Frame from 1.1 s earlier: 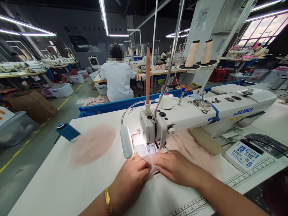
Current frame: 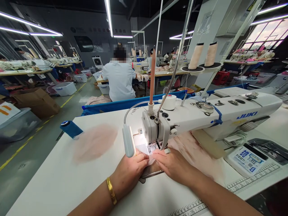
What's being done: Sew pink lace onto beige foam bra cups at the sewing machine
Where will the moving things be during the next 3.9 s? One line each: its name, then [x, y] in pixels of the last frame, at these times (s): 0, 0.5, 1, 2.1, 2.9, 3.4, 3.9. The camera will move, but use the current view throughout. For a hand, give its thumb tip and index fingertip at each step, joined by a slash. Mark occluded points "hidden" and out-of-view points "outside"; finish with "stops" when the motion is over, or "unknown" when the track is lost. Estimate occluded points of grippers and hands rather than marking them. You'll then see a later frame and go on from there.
sheer pink lace piece: [152, 160] [151, 158] [150, 158] [156, 159] [153, 159] [152, 158] [154, 155]
left hand: [143, 161]/[151, 165] [143, 158]/[149, 162] [143, 156]/[146, 161] [153, 173]/[145, 173] [149, 167]/[150, 168] [147, 167]/[151, 163] [150, 169]/[153, 160]
right hand: [162, 159]/[157, 163] [162, 155]/[157, 159] [160, 155]/[153, 156] [170, 148]/[165, 151] [163, 163]/[163, 169] [158, 167]/[162, 171] [165, 158]/[165, 166]

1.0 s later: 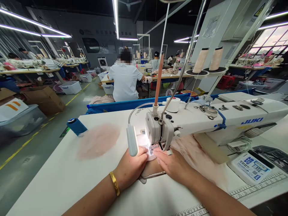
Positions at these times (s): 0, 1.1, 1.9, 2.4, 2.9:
sheer pink lace piece: [152, 159] [158, 160] [155, 160] [154, 159] [156, 156]
left hand: [145, 157]/[148, 161] [155, 173]/[146, 173] [150, 168]/[151, 169] [149, 167]/[152, 164] [152, 170]/[155, 161]
right hand: [161, 156]/[155, 157] [172, 149]/[167, 153] [165, 164]/[164, 170] [159, 168]/[163, 172] [167, 160]/[167, 167]

